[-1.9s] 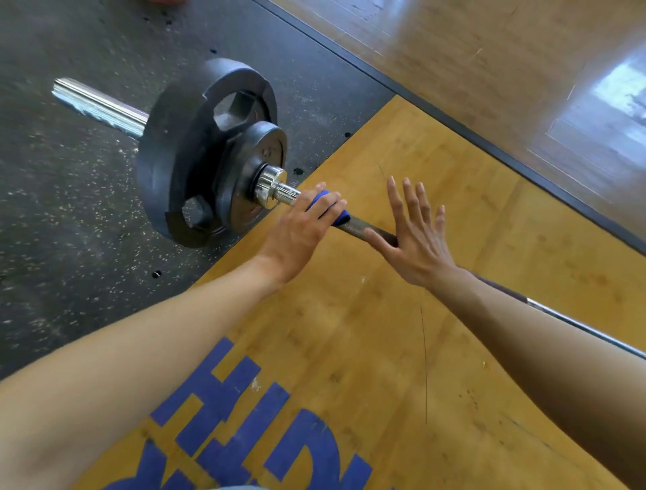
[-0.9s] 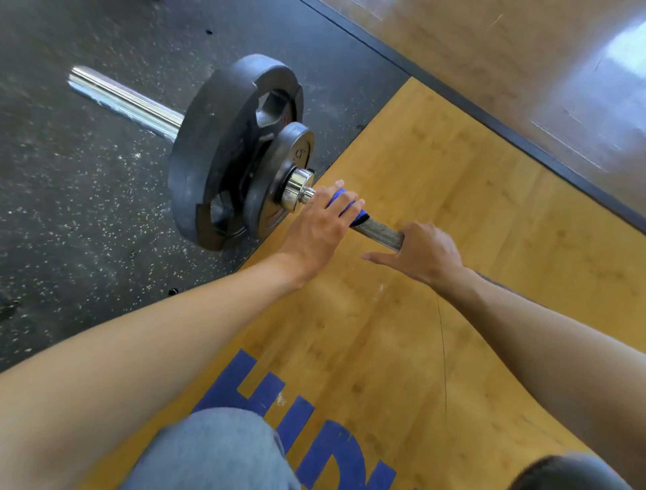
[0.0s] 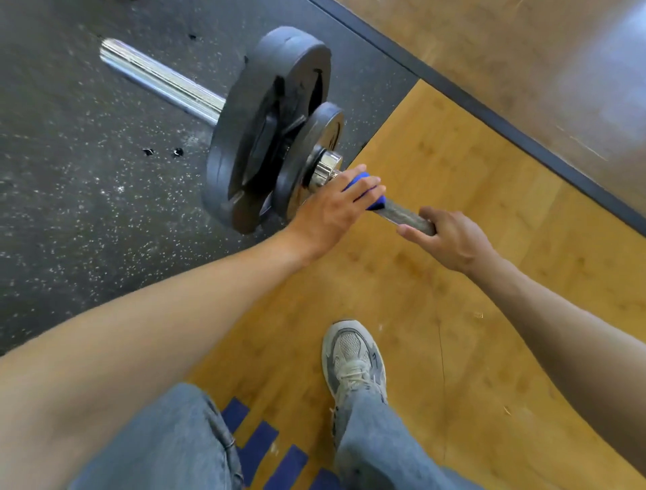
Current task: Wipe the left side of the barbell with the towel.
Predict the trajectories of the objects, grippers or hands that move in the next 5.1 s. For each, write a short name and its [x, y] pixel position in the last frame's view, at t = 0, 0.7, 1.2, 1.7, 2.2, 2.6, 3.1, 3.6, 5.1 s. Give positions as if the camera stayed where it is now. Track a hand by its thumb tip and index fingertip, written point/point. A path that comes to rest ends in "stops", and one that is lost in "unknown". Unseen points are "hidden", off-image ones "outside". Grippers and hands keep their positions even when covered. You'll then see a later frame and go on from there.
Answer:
blue towel: [365, 190] [385, 196] [358, 193] [351, 201] [346, 218] [312, 215] [322, 204] [323, 224] [219, 413]
barbell with black weight plates: [325, 170] [326, 171] [318, 180] [312, 187] [301, 193] [294, 187] [297, 184] [289, 200] [190, 350]
left hand: [340, 198]/[368, 183] [367, 204]/[390, 190] [345, 207]/[362, 182] [336, 217]/[354, 175] [313, 236]/[340, 189] [338, 191]/[345, 147] [307, 217]/[320, 173] [302, 233]/[313, 182] [189, 447]/[230, 369]
right hand: [399, 226]/[427, 237] [392, 236]/[435, 241] [387, 244]/[429, 253] [383, 252]/[429, 261] [401, 207]/[405, 215] [374, 197]/[393, 190] [380, 187]/[397, 192] [371, 206]/[384, 213] [278, 388]/[288, 346]

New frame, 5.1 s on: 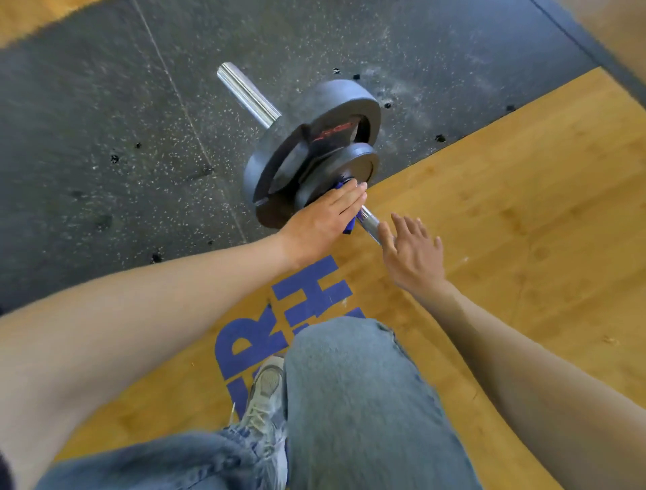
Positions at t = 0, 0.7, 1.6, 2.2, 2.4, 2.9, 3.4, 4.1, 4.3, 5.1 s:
blue towel: [348, 210] [316, 247] [359, 206] [363, 183] [372, 174] [364, 179] [373, 169] [423, 132] [434, 119] [530, 78]
barbell with black weight plates: [338, 177] [296, 206] [346, 166] [373, 146] [383, 138] [393, 137] [406, 123] [439, 95] [448, 87] [512, 51]
left hand: [327, 216]/[364, 190] [291, 244]/[332, 218] [346, 198]/[368, 181] [374, 182]/[397, 154] [406, 164]/[420, 129] [398, 164]/[418, 124] [407, 170]/[423, 121] [437, 133]/[466, 91] [473, 106]/[491, 67] [516, 76]/[549, 28]
right hand: [386, 223]/[395, 214] [348, 259]/[363, 239] [397, 213]/[398, 227] [429, 189]/[442, 187] [428, 171]/[439, 169] [447, 169]/[471, 168] [453, 157]/[481, 148] [485, 129]/[508, 124] [499, 119]/[522, 116] [564, 76]/[579, 85]

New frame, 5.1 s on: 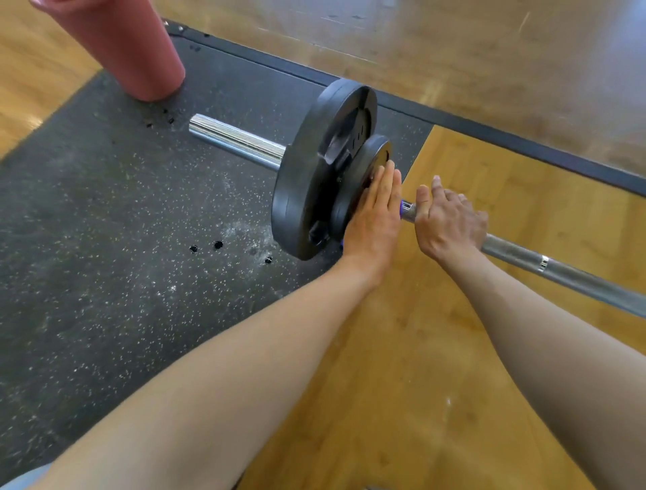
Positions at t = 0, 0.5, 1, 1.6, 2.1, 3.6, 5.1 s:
blue towel: [396, 209] [410, 180] [365, 212] [424, 195] [412, 219] [273, 348] [240, 242]
barbell with black weight plates: [361, 188] [385, 151] [378, 161] [362, 180] [360, 192] [262, 269] [243, 278]
left hand: [381, 209]/[384, 160] [392, 184]/[405, 138] [390, 202]/[410, 171] [395, 205]/[410, 183] [396, 222]/[418, 193] [232, 333]/[287, 287] [242, 252]/[256, 212]
right hand: [424, 186]/[440, 177] [443, 152]/[454, 151] [437, 165]/[448, 163] [436, 202]/[448, 178] [449, 211]/[456, 196] [336, 238]/[363, 195] [227, 175]/[274, 145]

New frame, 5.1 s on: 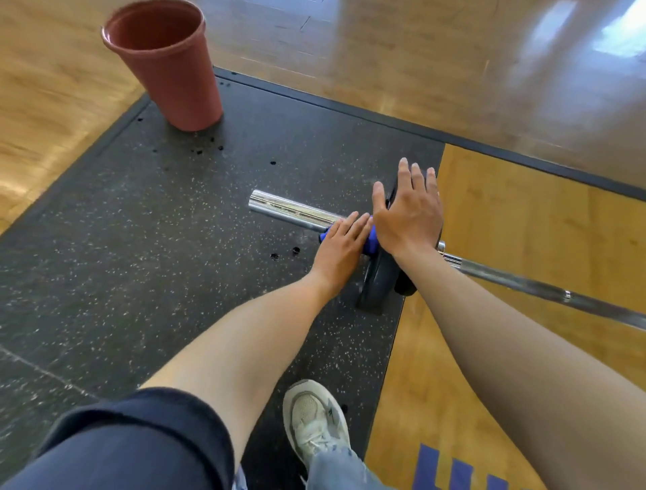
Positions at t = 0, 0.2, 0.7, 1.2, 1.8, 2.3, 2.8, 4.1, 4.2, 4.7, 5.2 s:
blue towel: [353, 239] [353, 237] [357, 215] [349, 202] [355, 195] [364, 197] [349, 199] [360, 182] [360, 181] [366, 184] [367, 169]
barbell with black weight plates: [396, 258] [391, 255] [402, 220] [404, 203] [409, 197] [411, 203] [406, 202] [412, 189] [412, 189] [413, 190] [417, 177]
left hand: [354, 248]/[368, 215] [342, 244]/[360, 211] [363, 228]/[377, 194] [345, 210]/[367, 183] [350, 205]/[377, 178] [364, 210]/[384, 182] [347, 213]/[371, 181] [381, 197]/[384, 184] [356, 202]/[381, 181] [362, 199]/[390, 180] [358, 181]/[382, 171]
right hand: [381, 185]/[406, 162] [379, 177]/[406, 160] [390, 138]/[406, 142] [395, 131]/[411, 130] [401, 125]/[417, 122] [407, 116]/[420, 113] [412, 112]/[428, 109] [411, 110]/[433, 115] [412, 109]/[433, 116] [417, 104]/[435, 117] [423, 84]/[439, 102]

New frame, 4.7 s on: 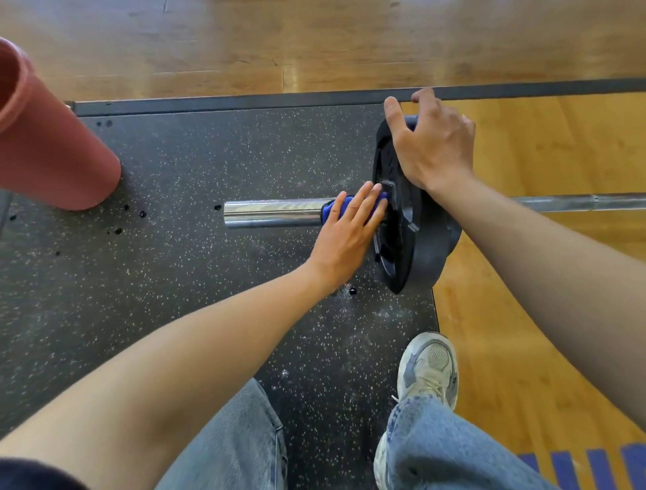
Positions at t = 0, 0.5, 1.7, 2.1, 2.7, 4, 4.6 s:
blue towel: [353, 209] [347, 190] [319, 153] [315, 176] [325, 247] [329, 405] [378, 440]
barbell with black weight plates: [426, 210] [421, 189] [408, 146] [400, 178] [416, 257] [501, 407] [505, 460]
left hand: [357, 230]/[381, 195] [343, 210]/[365, 184] [327, 166]/[337, 128] [332, 183]/[337, 144] [344, 263]/[344, 217] [348, 402]/[342, 360] [415, 445]/[412, 395]
right hand: [395, 98]/[414, 100] [387, 62]/[408, 74] [372, 25]/[403, 16] [373, 74]/[409, 49] [413, 266]/[433, 204] [406, 363]/[425, 304] [452, 385]/[469, 324]

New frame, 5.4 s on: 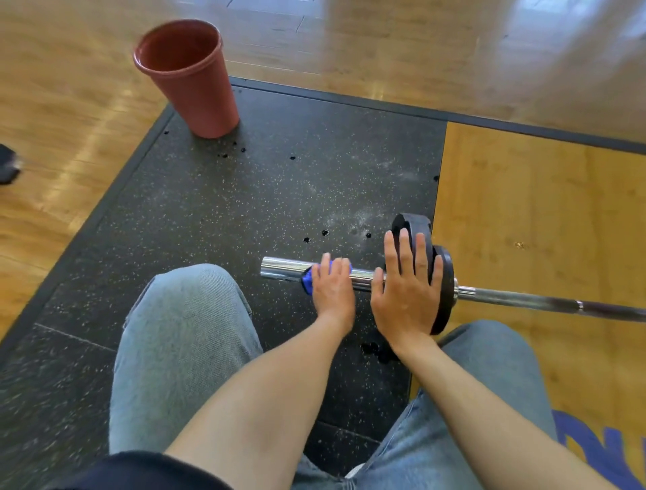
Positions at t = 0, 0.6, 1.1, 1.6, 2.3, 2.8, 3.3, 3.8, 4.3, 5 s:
blue towel: [320, 280] [363, 232] [358, 201] [327, 178] [367, 161] [376, 158] [360, 150] [354, 137] [361, 127] [369, 136]
barbell with black weight plates: [429, 289] [443, 252] [418, 213] [409, 186] [413, 160] [415, 153] [416, 146] [423, 140] [430, 134] [425, 140]
left hand: [341, 281]/[345, 254] [359, 232]/[357, 231] [357, 213]/[376, 185] [331, 189]/[343, 158] [374, 172]/[390, 148] [390, 170]/[401, 145] [362, 161]/[376, 139] [351, 150]/[370, 127] [363, 141]/[378, 120] [367, 149]/[387, 128]
right hand: [383, 270]/[398, 235] [391, 213]/[400, 186] [405, 132]/[417, 113] [409, 135]/[427, 106] [403, 114]/[425, 93] [403, 98]/[426, 84] [407, 83]/[428, 75] [412, 58]/[433, 57] [416, 41]/[439, 42] [404, 64]/[437, 45]

